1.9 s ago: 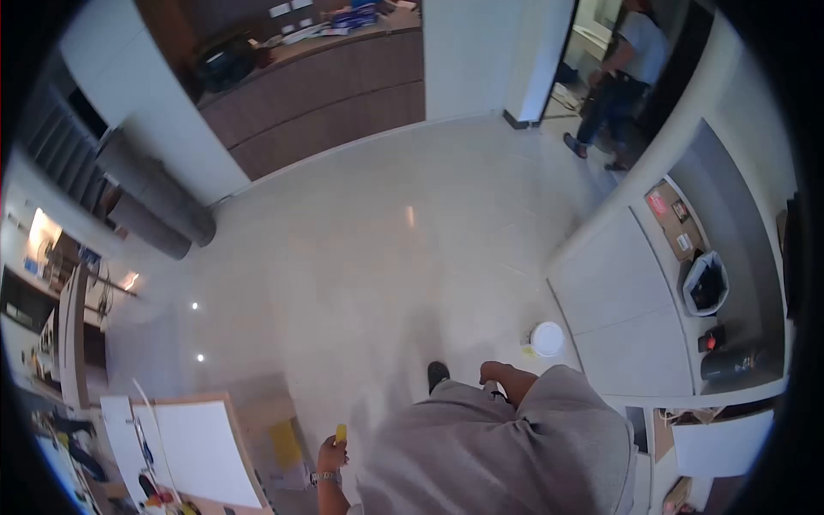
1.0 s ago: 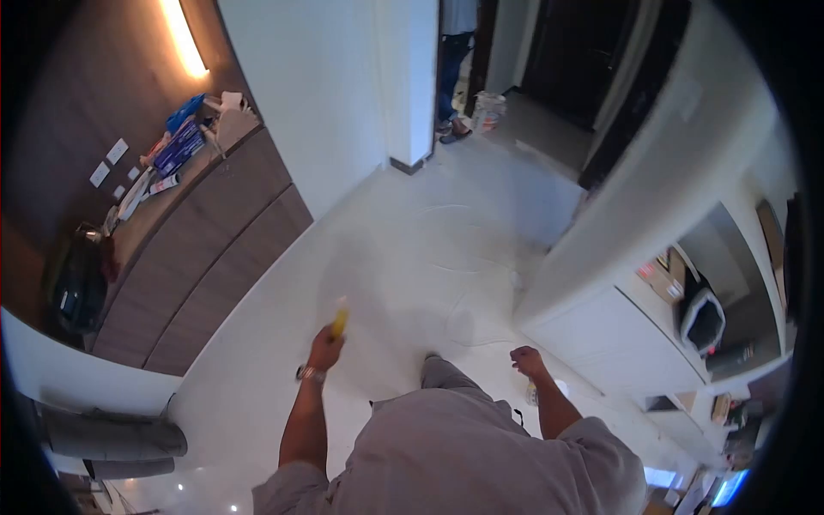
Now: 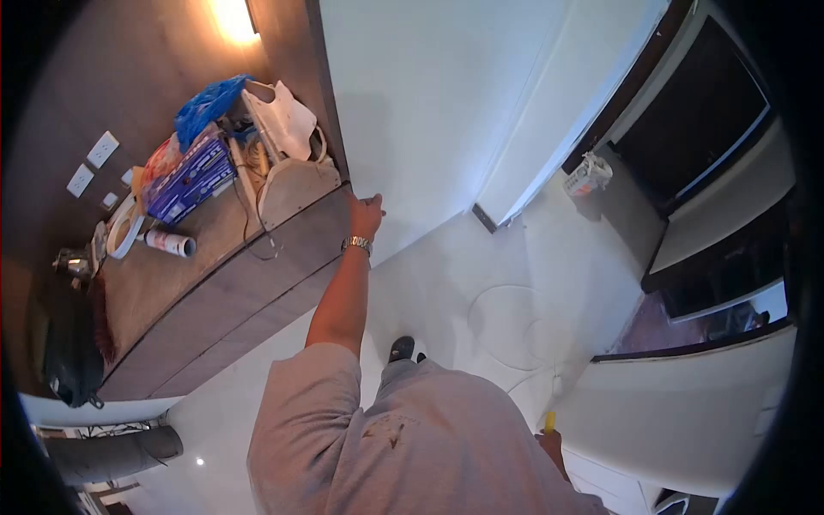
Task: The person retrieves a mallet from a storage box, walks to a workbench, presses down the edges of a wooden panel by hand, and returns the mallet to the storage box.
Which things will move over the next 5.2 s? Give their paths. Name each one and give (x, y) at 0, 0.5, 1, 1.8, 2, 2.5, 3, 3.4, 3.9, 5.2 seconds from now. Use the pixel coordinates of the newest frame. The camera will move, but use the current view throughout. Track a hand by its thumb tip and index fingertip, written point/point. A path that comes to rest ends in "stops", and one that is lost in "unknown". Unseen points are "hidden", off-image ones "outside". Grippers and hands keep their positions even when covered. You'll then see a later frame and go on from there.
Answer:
yellow-handled chisel: (550, 426) (534, 430) (555, 385) (546, 339) (547, 314) (549, 313) (556, 309) hidden hidden (536, 323)
tall white cabinet door: (431, 97) (396, 108) (455, 134) (595, 174) (590, 175) (594, 203) (569, 212) (556, 243) (547, 249) (588, 202)
green rubber mallet: hidden hidden (379, 199) (379, 199) (379, 199) (379, 199) (379, 199) (379, 199) (380, 199) (445, 185)
left hand: (379, 197)/(344, 192) (383, 189)/(350, 185) (423, 243)/(410, 234) (513, 288)/(505, 275) (519, 289)/(518, 276) (500, 246)/(504, 240) (394, 203)/(392, 204) (378, 208)/(376, 211) (377, 209)/(373, 202) (444, 185)/(449, 190)
right hand: (532, 436)/(540, 430) (517, 432)/(523, 431) (540, 390)/(546, 385) (536, 327)/(538, 324) (542, 297)/(540, 294) (551, 299)/(543, 300) (567, 300)/(555, 300) (561, 322)/(550, 321) (546, 308)/(536, 308) (553, 304)/(544, 305)

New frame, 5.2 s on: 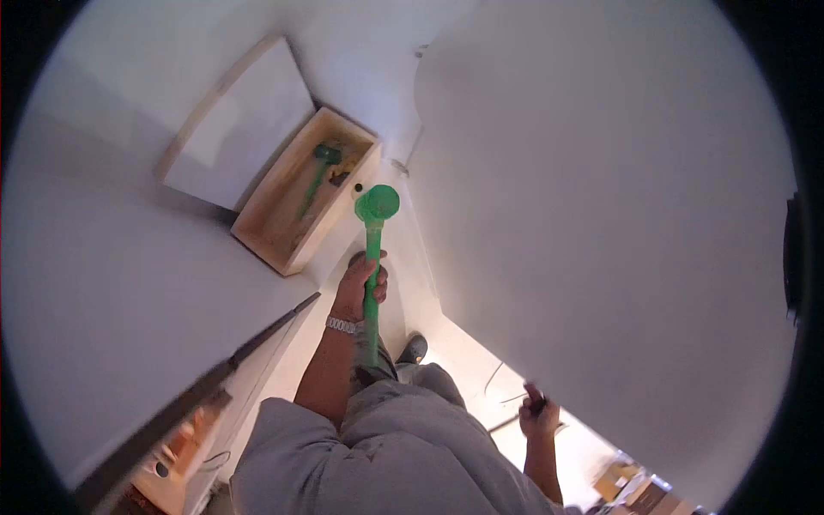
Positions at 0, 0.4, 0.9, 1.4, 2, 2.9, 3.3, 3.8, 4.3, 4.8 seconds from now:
yellow-handled chisel: (530, 409) (533, 414) (487, 482) (433, 461) (425, 449) (428, 465) (435, 453) (481, 432) (503, 418) (497, 379)
tall white cabinet door: (605, 232) (665, 285) (668, 393) (668, 393) (668, 393) (668, 393) (668, 393) (645, 314) (618, 268) (586, 224)
green rubber mallet: (373, 257) (426, 393) (391, 453) (351, 443) (330, 437) (335, 452) (335, 446) (334, 390) (333, 311) (295, 217)
left hand: (372, 256)/(382, 251) (420, 399)/(430, 389) (383, 460)/(393, 447) (347, 456)/(355, 444) (329, 454)/(327, 432) (322, 456)/(323, 448) (327, 455)/(323, 442) (340, 405)/(337, 402) (343, 302)/(342, 308) (305, 222)/(305, 225)
right hand: (550, 382)/(539, 380) (553, 393)/(538, 383) (464, 482)/(476, 459) (398, 460)/(408, 439) (396, 447)/(404, 424) (388, 465)/(406, 442) (408, 448)/(416, 430) (455, 426)/(465, 408) (477, 419)/(490, 397) (472, 386)/(482, 371)

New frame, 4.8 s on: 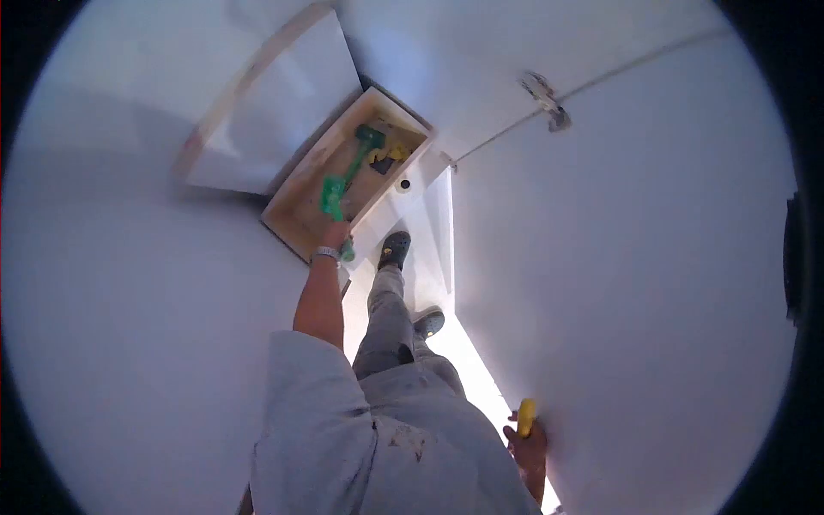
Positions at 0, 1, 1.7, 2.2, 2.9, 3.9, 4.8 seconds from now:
yellow-handled chisel: (525, 427) (510, 417) (500, 388) (516, 328) (533, 464) (522, 491) (514, 466)
tall white cabinet door: (631, 283) (708, 474) stops
green rubber mallet: (339, 219) (340, 202) stops
green rubber mallet: (357, 160) (355, 165) (352, 165) (427, 240) (412, 359) (401, 391) (401, 386)
left hand: (350, 227)/(349, 228) (347, 181)/(343, 177) (356, 167)/(346, 171) (431, 267)/(423, 265) (421, 449)/(406, 435) (393, 453)/(407, 487) (392, 465)/(413, 478)
right hand: (505, 431)/(514, 417) (490, 430)/(501, 426) (483, 395)/(487, 396) (493, 316)/(501, 308) (499, 487)/(499, 451) outside/(486, 475) (499, 482)/(488, 446)

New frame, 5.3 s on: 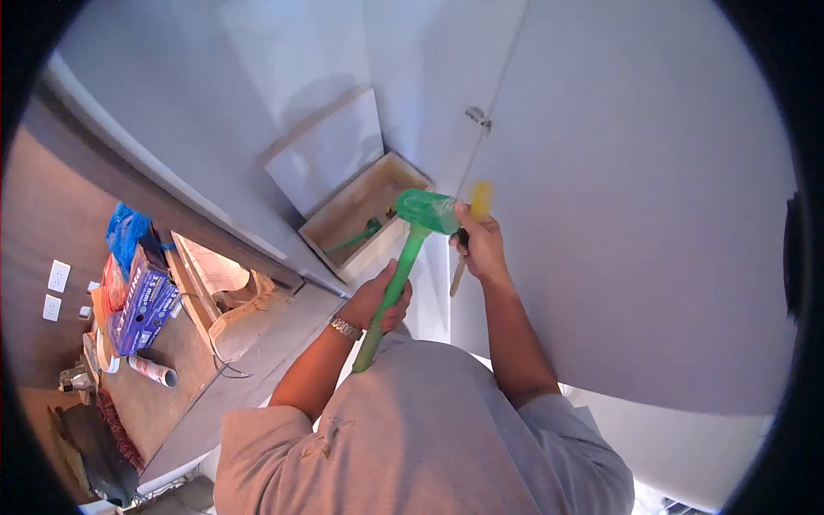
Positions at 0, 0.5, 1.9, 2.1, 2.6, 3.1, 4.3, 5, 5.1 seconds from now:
yellow-handled chisel: (469, 234) (475, 265) (478, 318) (474, 319) (460, 332) (424, 429) outside outside outside
green rubber mallet: (355, 238) (355, 238) (362, 250) (366, 234) (365, 225) (363, 349) (412, 492) outside outside
green rubber mallet: (402, 268) (375, 252) (362, 223) (362, 223) (362, 223) (362, 223) hidden hidden hidden
left hand: (391, 259)/(406, 297) (381, 229)/(380, 232) (339, 262)/(334, 260) (357, 236)/(352, 235) (376, 247)/(365, 239) (350, 371)/(346, 362) outside/(409, 514) outside outside
right hand: (459, 206)/(452, 209) (459, 259)/(464, 261) (465, 309)/(466, 312) (463, 307)/(463, 311) (448, 329)/(453, 316) (411, 444)/(415, 423) outside outside outside

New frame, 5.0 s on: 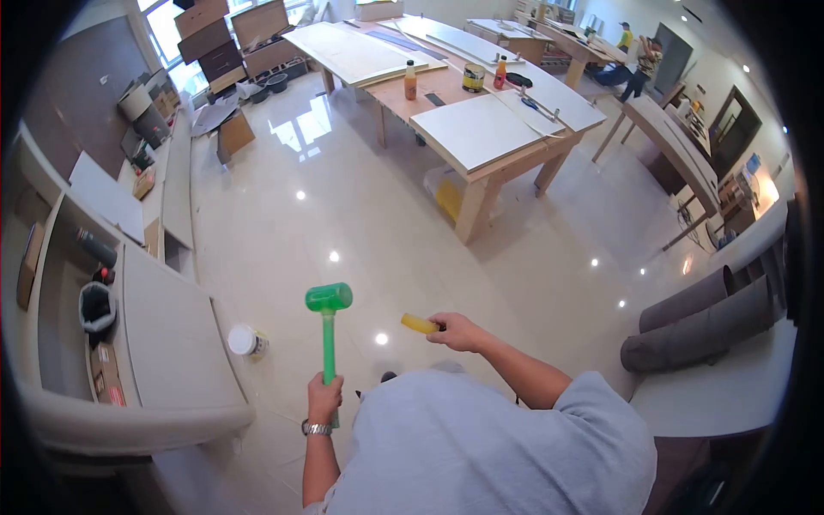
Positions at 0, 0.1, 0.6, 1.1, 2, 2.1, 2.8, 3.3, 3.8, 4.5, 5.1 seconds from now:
yellow-handled chisel: (431, 327) (437, 307) (444, 174) (417, 98) (409, 100) stops
green rubber mallet: (328, 345) (332, 322) (340, 214) (334, 160) (316, 105) (320, 102) (321, 88) (329, 96) (344, 99) (341, 97) (338, 92)
left hand: (341, 380)/(336, 383) (343, 355)/(337, 361) (343, 229)/(338, 235) (337, 169)/(333, 174) (313, 106)/(313, 117) (317, 103)/(316, 114) (323, 90)/(318, 97) (330, 94)/(332, 99) (346, 96)/(349, 101) (342, 93)/(346, 98) (341, 88)/(343, 93)
right hand: (431, 338)/(429, 329) (434, 319)/(433, 308) (438, 177)/(429, 168) (415, 103)/(406, 102) (369, 93)/(372, 90) (347, 84)/(351, 85) (341, 67)/(338, 73) (360, 82)/(366, 75) stops

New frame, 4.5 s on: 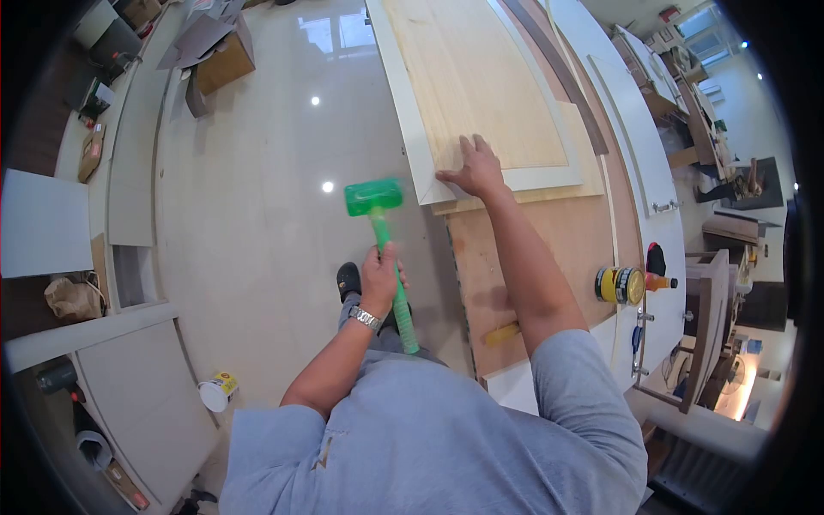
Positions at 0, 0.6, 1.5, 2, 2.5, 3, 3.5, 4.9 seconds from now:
green rubber mallet: (386, 248) (384, 224) (384, 203) (398, 260) (387, 210) (380, 164) (366, 118) (363, 119)
left hand: (391, 243)/(396, 255) (394, 217)/(394, 231) (389, 191)/(391, 202) (403, 254)/(404, 245) (392, 203)/(388, 190) (386, 156)/(383, 151) (373, 109)/(373, 106) (373, 111)/(372, 108)
right hand: (439, 180)/(463, 146) (439, 178)/(460, 139) (440, 178)/(460, 140) (439, 176)/(460, 139) (444, 154)/(461, 121) (443, 148)/(460, 110) stops

